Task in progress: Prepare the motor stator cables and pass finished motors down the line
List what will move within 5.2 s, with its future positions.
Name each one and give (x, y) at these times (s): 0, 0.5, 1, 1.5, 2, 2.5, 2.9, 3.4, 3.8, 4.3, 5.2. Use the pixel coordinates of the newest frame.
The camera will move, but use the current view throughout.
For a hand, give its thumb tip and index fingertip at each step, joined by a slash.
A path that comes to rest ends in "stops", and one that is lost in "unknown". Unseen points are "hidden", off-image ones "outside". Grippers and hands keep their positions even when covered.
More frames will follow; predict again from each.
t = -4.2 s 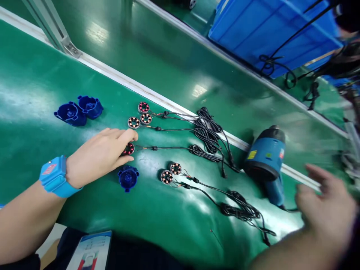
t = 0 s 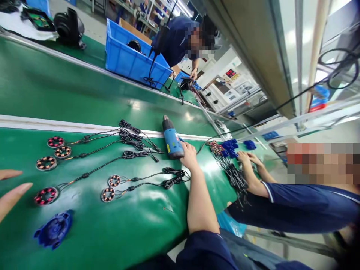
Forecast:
red stator with black cable: (46, 197) (46, 195) (49, 198) (51, 210) stops
copper stator with black cable: (46, 164) (46, 164) (46, 164) (52, 172) (48, 179) (48, 186) (58, 191) stops
copper stator with black cable: (63, 151) (63, 151) (63, 151) (63, 151) (63, 151) (63, 151) (62, 156) (60, 167) (59, 168) (60, 170) (44, 157)
red stator with black cable: (56, 142) (56, 142) (56, 142) (56, 142) (56, 142) (56, 142) (56, 142) (56, 142) (56, 142) (56, 142) (61, 148)
right hand: (183, 154)/(180, 142) (86, 182)/(77, 178) (57, 190)/(62, 193) (69, 170)/(60, 160) (61, 170)/(66, 171) (78, 158)/(62, 154) (82, 158)/(60, 158) (82, 155)/(68, 149) (83, 156)/(70, 156) (79, 162)/(72, 165) (69, 164)/(65, 146)

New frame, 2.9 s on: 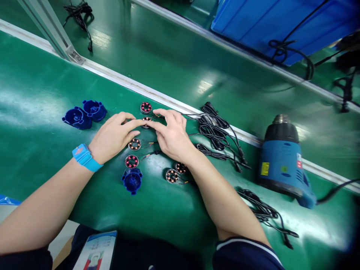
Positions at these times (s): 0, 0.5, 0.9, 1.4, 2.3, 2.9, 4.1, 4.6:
red stator with black cable: (132, 161) (132, 161) (132, 161) (132, 161) (132, 161) (132, 161) (132, 164) (131, 153)
copper stator with black cable: (134, 145) (134, 145) (134, 145) (134, 145) (134, 145) (134, 145) (141, 153) (133, 141)
copper stator with black cable: (146, 122) (142, 131) (143, 132) (147, 135) (141, 119) (132, 117) stops
red stator with black cable: (146, 107) (146, 107) (146, 107) (146, 107) (148, 114) (142, 138) (140, 134) (137, 130)
left hand: (138, 132)/(144, 122) (146, 141)/(142, 133) (144, 137)/(144, 131) (146, 141)/(147, 135) (140, 127)/(138, 121) (140, 143)/(141, 141) (140, 164)/(139, 156) (133, 153)/(130, 145)
right hand: (160, 131)/(145, 123) (160, 128)/(152, 117) (162, 129)/(152, 125) (162, 135)/(156, 134) (149, 131)/(150, 114) (150, 145)/(145, 132) (206, 141)/(210, 104) (207, 155)/(210, 116)

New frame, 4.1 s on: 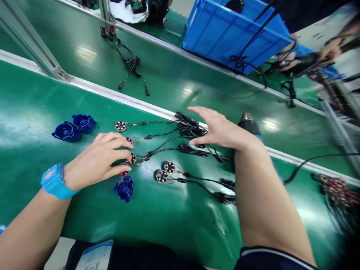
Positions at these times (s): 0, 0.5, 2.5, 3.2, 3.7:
red stator with black cable: (124, 170) (122, 160) (172, 175) stops
copper stator with black cable: (131, 158) (123, 148) (176, 161) stops
red stator with black cable: (129, 141) (127, 138) (185, 156) stops
red stator with black cable: (112, 30) (112, 30) (112, 30) (159, 26) (195, 36)
red stator with black cable: (104, 32) (104, 32) (104, 32) (151, 28) (184, 36)
left hand: (131, 168)/(130, 161) (124, 159)/(120, 152) (139, 164)/(145, 142) (143, 165)/(146, 142) (145, 160)/(143, 137)
right hand: (188, 141)/(187, 110) (191, 154)/(189, 120) (258, 234)/(264, 198) (180, 87)/(175, 80) (199, 91)/(198, 92)

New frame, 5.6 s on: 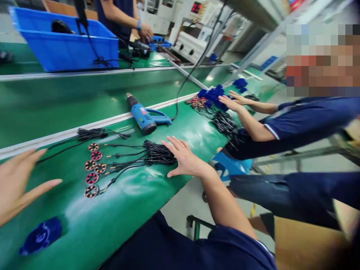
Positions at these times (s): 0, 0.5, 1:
red stator with black cable: (92, 178) (93, 171) (133, 166)
copper stator with black cable: (93, 148) (95, 150) (136, 146)
red stator with black cable: (96, 156) (97, 158) (138, 153)
copper stator with black cable: (92, 191) (94, 183) (130, 180)
copper stator with black cable: (100, 169) (102, 171) (140, 165)
right hand: (169, 176)/(164, 142) (160, 169)/(152, 150) (196, 170)/(187, 152)

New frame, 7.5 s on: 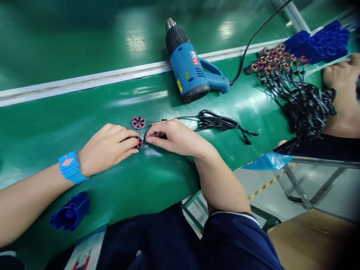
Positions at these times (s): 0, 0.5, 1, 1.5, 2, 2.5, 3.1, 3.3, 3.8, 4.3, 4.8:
left hand: (138, 152)/(138, 143) (138, 153)/(136, 145) (142, 139)/(134, 139) (143, 131)/(139, 118) (141, 136)/(139, 120) (141, 137)/(139, 122) (142, 135)/(141, 128) (141, 135)/(142, 129) (142, 135)/(141, 124) (142, 121)/(147, 107) (142, 120)/(147, 105)
right hand: (147, 139)/(147, 143) (147, 133)/(146, 136) (159, 137)/(157, 130) (148, 126)/(148, 126) (150, 124)/(151, 128) (149, 127)/(148, 125) (153, 129)/(149, 125) (153, 129)/(149, 125) (152, 129)/(149, 125) (141, 132)/(142, 126) (141, 131)/(142, 127)

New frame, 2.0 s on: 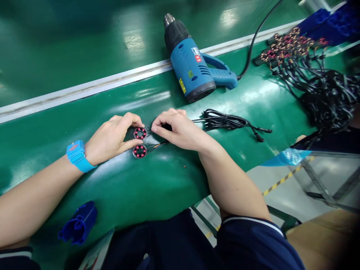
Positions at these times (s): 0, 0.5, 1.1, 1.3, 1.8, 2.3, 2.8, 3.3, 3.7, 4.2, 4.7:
red stator with black cable: (139, 151) (139, 151) (139, 151) (139, 151) (139, 151) (139, 151) (139, 151) (139, 151) (145, 149) (141, 143) (134, 145)
left hand: (144, 142)/(141, 126) (144, 143)/(141, 127) (145, 141)/(143, 134) (144, 141)/(145, 134) (145, 141)/(143, 130) (144, 127)/(148, 112) (144, 126)/(149, 109) (144, 125)/(146, 110) (150, 153)/(143, 151) (144, 148)/(137, 151) (119, 147)/(116, 138)
right hand: (153, 129)/(154, 133) (152, 132)/(151, 130) (156, 134)/(152, 129) (156, 133)/(152, 129) (156, 134)/(151, 129) (144, 137)/(145, 131) (144, 136)/(145, 131) (147, 134)/(146, 127) (167, 142)/(168, 139) (167, 139)/(168, 136) (175, 106)/(178, 107)

